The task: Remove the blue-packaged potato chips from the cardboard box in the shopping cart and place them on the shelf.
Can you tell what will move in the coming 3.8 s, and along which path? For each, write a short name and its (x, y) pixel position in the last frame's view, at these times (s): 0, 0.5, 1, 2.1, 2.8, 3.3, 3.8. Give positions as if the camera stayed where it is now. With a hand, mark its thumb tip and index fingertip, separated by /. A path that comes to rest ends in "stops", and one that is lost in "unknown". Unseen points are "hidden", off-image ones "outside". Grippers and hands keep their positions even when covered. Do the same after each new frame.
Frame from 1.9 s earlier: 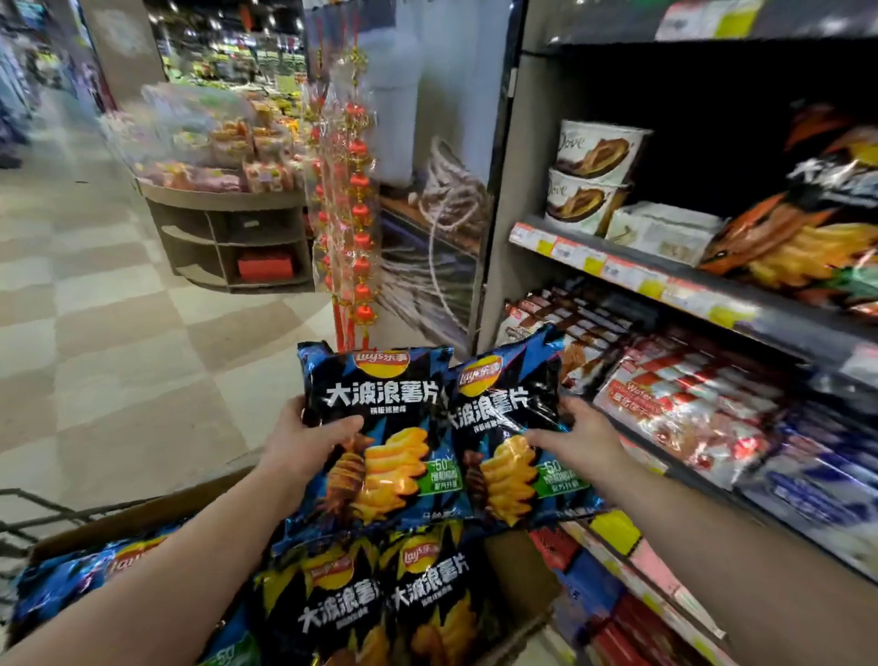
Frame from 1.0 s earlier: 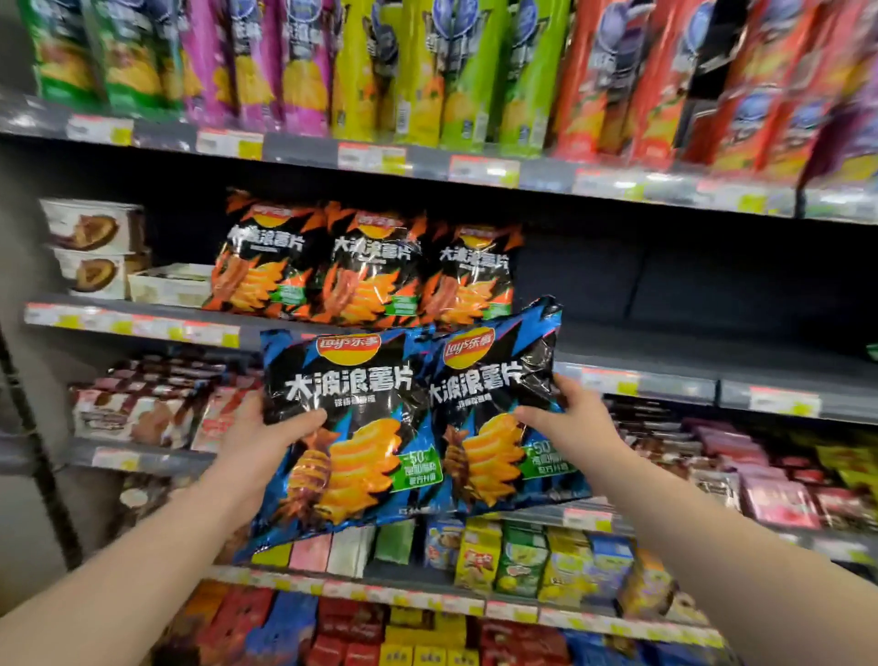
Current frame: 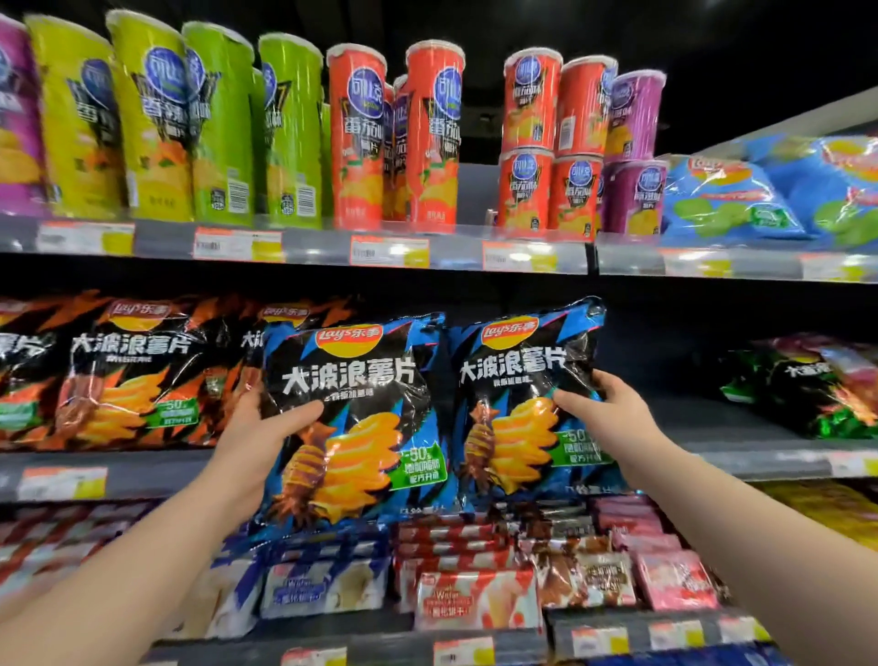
blue Lay's chip bag: (532, 405) (466, 359) (438, 348) (450, 339) stops
blue Lay's chip bag: (354, 423) (319, 392) (310, 390) (379, 376) (498, 347) (503, 346) (492, 353)
left hand: (321, 406)/(295, 376) (287, 370)/(255, 354) (291, 377)/(248, 364) (360, 365)/(320, 346) (459, 360)/(425, 340) (441, 437)/(414, 416) (440, 439)/(414, 417)
right hand: (554, 388)/(576, 368) (483, 344)/(500, 334) (453, 336)/(469, 329) (438, 321)/(426, 329) (511, 337)/(521, 317) (508, 338)/(526, 316) (501, 346)/(527, 328)

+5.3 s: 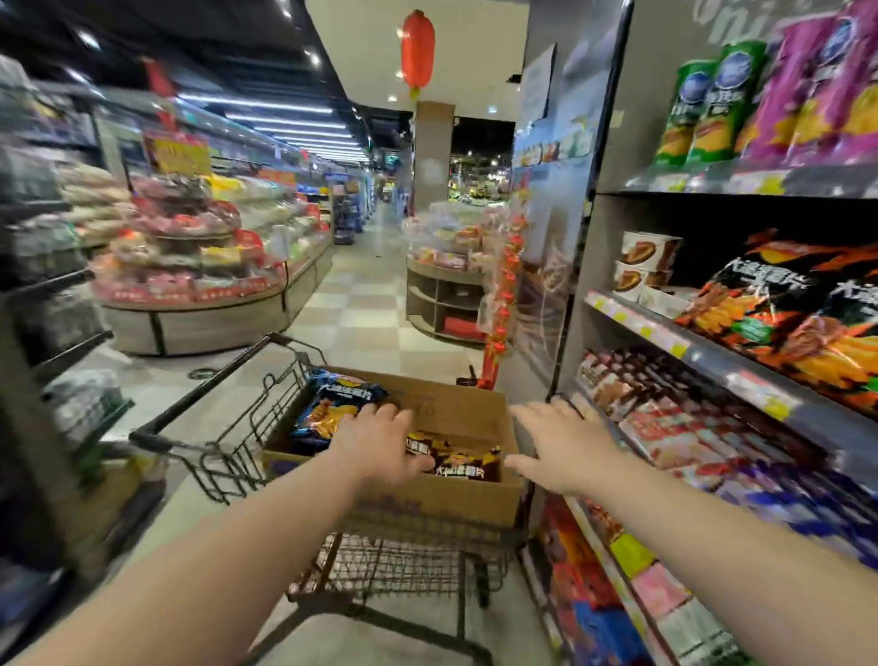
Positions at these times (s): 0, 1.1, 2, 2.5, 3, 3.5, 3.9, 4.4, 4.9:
blue Lay's chip bag: (333, 409) (333, 409) (345, 410) (344, 416) (342, 415) (351, 394) (399, 356) (487, 344) (659, 431)
yellow and black Lay's chip bag: (420, 450) (420, 450) (408, 465) (410, 475) (411, 477) (423, 443) (473, 393) (571, 397) outside
left hand: (436, 453)/(409, 404) (369, 407)/(349, 384) (339, 394)/(313, 386) (342, 397)/(321, 406) (341, 398)/(328, 411) (348, 379)/(336, 385) (393, 347)/(387, 344) (473, 329)/(478, 332) (628, 403)/(645, 403)
right hand: (497, 452)/(504, 397) (437, 416)/(435, 394) (410, 450)/(431, 445) (414, 458)/(441, 463) (416, 466)/(437, 468) (422, 427)/(442, 432) (468, 382)/(504, 386) (561, 386)/(610, 389) (869, 600)/outside

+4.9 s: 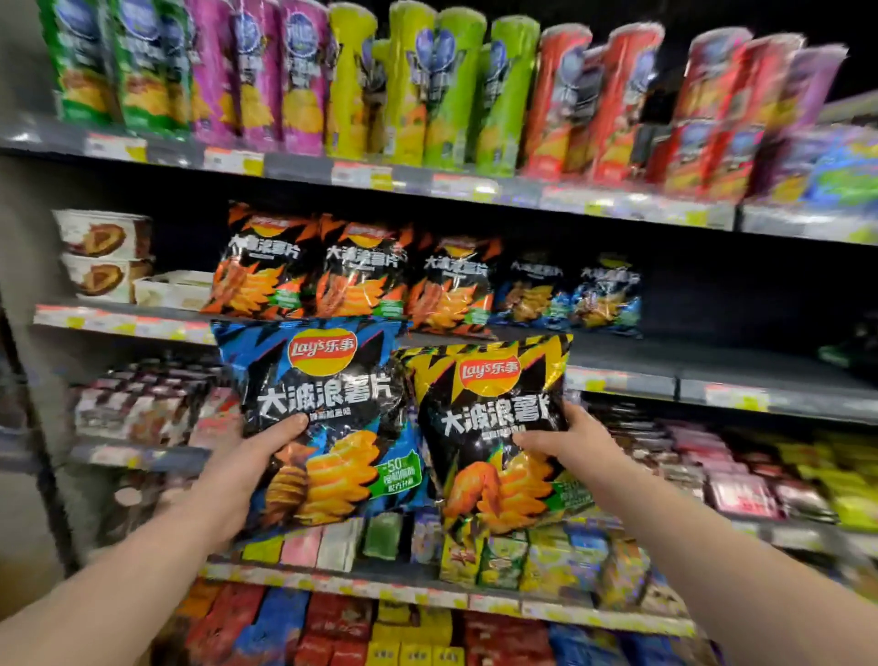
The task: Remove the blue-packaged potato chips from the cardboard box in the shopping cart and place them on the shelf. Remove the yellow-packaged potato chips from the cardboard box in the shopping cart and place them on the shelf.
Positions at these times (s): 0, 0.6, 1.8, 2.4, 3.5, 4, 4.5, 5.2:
blue Lay's chip bag: (327, 426) (588, 357) (571, 301) (576, 300) (592, 299) stops
yellow and black Lay's chip bag: (497, 437) (782, 416) (730, 304) (687, 296) (695, 298) stops
left hand: (315, 422)/(290, 410) (572, 342)/(547, 330) (570, 295)/(541, 294) (565, 294)/(537, 267) (581, 297)/(555, 267) (534, 331)/(501, 290) (325, 550)/(230, 500) outside
right hand: (506, 434)/(536, 404) (796, 414)/(813, 402) (736, 299)/(745, 297) (692, 293)/(704, 290) (672, 287)/(678, 258) (590, 306)/(579, 272) (407, 442)/(376, 390) (44, 644)/outside

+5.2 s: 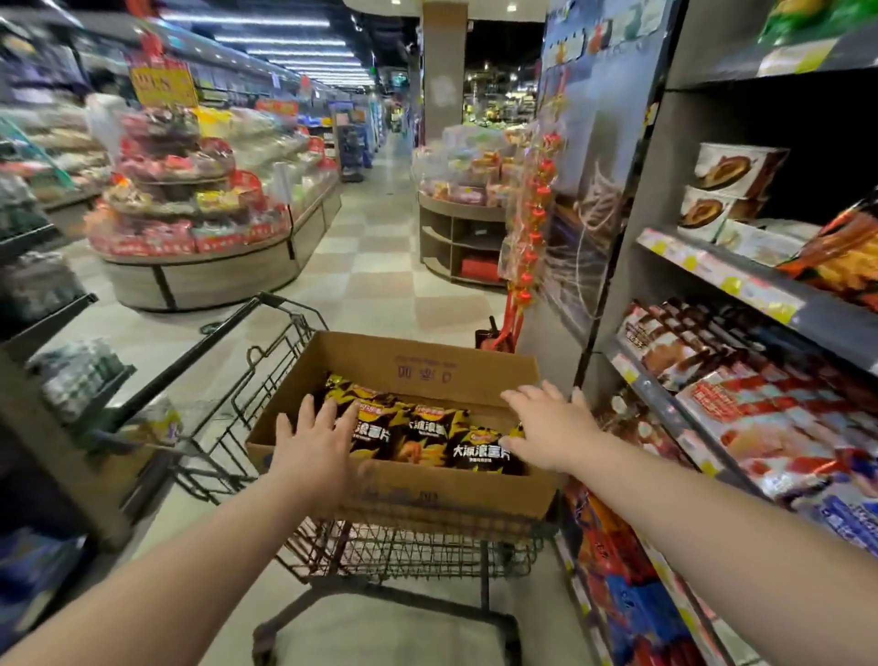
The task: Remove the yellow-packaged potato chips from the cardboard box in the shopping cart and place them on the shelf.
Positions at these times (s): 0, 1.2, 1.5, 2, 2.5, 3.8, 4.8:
yellow and black Lay's chip bag: (362, 433) (356, 441) (353, 452) (349, 459) (374, 426) (611, 481) hidden
yellow and black Lay's chip bag: (484, 452) (478, 462) (485, 475) (485, 478) (480, 442) outside hidden
left hand: (381, 451)/(356, 392) (358, 436)/(330, 397) (355, 442)/(317, 411) (352, 445)/(319, 426) (373, 417)/(353, 401) (615, 466)/(603, 422) unknown
right hand: (496, 431)/(500, 383) (481, 453)/(500, 442) (491, 470)/(515, 463) (487, 470)/(518, 465) (482, 436)/(511, 427) outside unknown

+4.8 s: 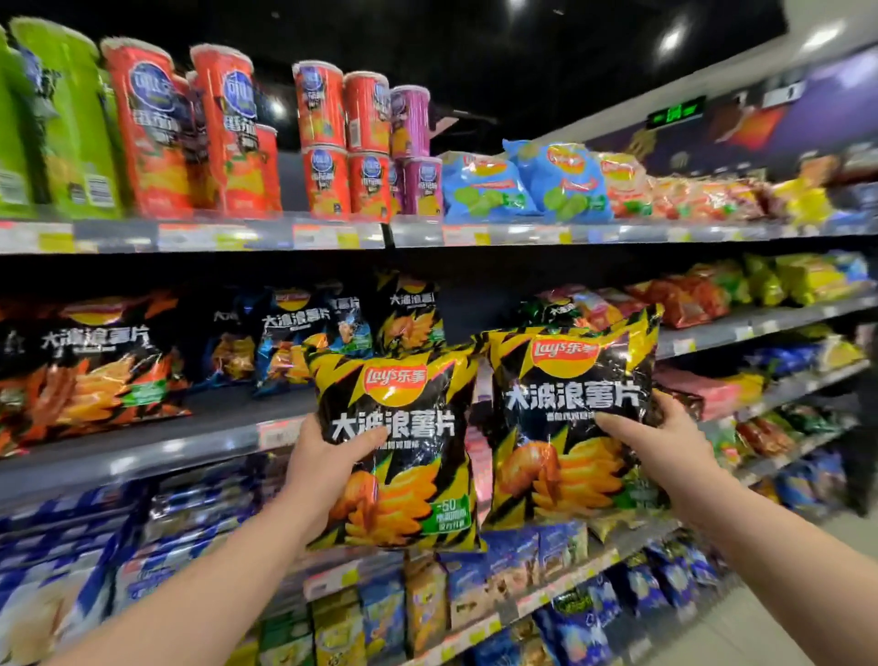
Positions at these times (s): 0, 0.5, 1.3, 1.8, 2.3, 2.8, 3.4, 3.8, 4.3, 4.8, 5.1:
yellow and black Lay's chip bag: (395, 446) (412, 332) (419, 312) (428, 309) (438, 309) (426, 315) (439, 311) (439, 311) hidden hidden hidden
yellow and black Lay's chip bag: (573, 419) (533, 322) (480, 301) (473, 309) (487, 304) (487, 304) (487, 304) hidden hidden hidden hidden
left hand: (384, 428)/(349, 406) (403, 320)/(372, 311) (404, 302)/(348, 306) (412, 308)/(369, 301) (424, 308)/(387, 302) (416, 309)/(373, 301) (394, 319)/(355, 297) (331, 385)/(277, 358) outside unknown
right hand: (593, 413)/(635, 385) (544, 311)/(566, 303) (487, 291)/(501, 284) (480, 305)/(486, 298) (461, 296)/(460, 291) (430, 325)/(431, 309) (419, 312)/(408, 283) (352, 365)/(329, 333) (153, 596)/(90, 546) unknown

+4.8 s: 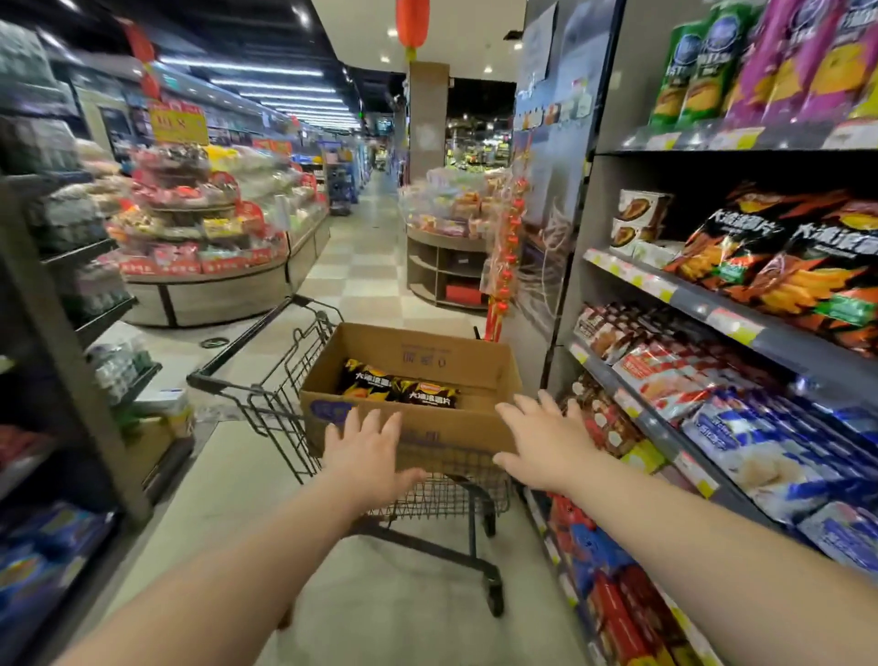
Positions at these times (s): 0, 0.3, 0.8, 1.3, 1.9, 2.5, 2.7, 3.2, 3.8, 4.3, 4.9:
yellow and black Lay's chip bag: (369, 384) (369, 384) (369, 384) (369, 384) (369, 384) (366, 402) (367, 404) (371, 395) (376, 351) (414, 306) (491, 315)
yellow and black Lay's chip bag: (429, 397) (429, 397) (429, 397) (429, 397) (429, 397) (428, 415) (428, 419) (431, 404) (441, 351) (473, 308) (558, 330)
left hand: (427, 464)/(397, 401) (384, 415)/(359, 369) (391, 361)/(369, 332) (379, 362)/(364, 341) (369, 383)/(357, 365) (366, 396)/(340, 394) (365, 398)/(342, 398) (370, 389)/(347, 388) (375, 343)/(355, 339) (410, 303)/(401, 295) (480, 307)/(479, 292)
right hand: (490, 446)/(494, 397) (438, 401)/(440, 364) (430, 358)/(429, 333) (422, 360)/(425, 342) (425, 387)/(436, 376) (431, 409)/(448, 408) (431, 409)/(448, 421) (431, 397)/(451, 404) (441, 347)/(461, 347) (473, 300)/(506, 301) (564, 324)/(595, 326)

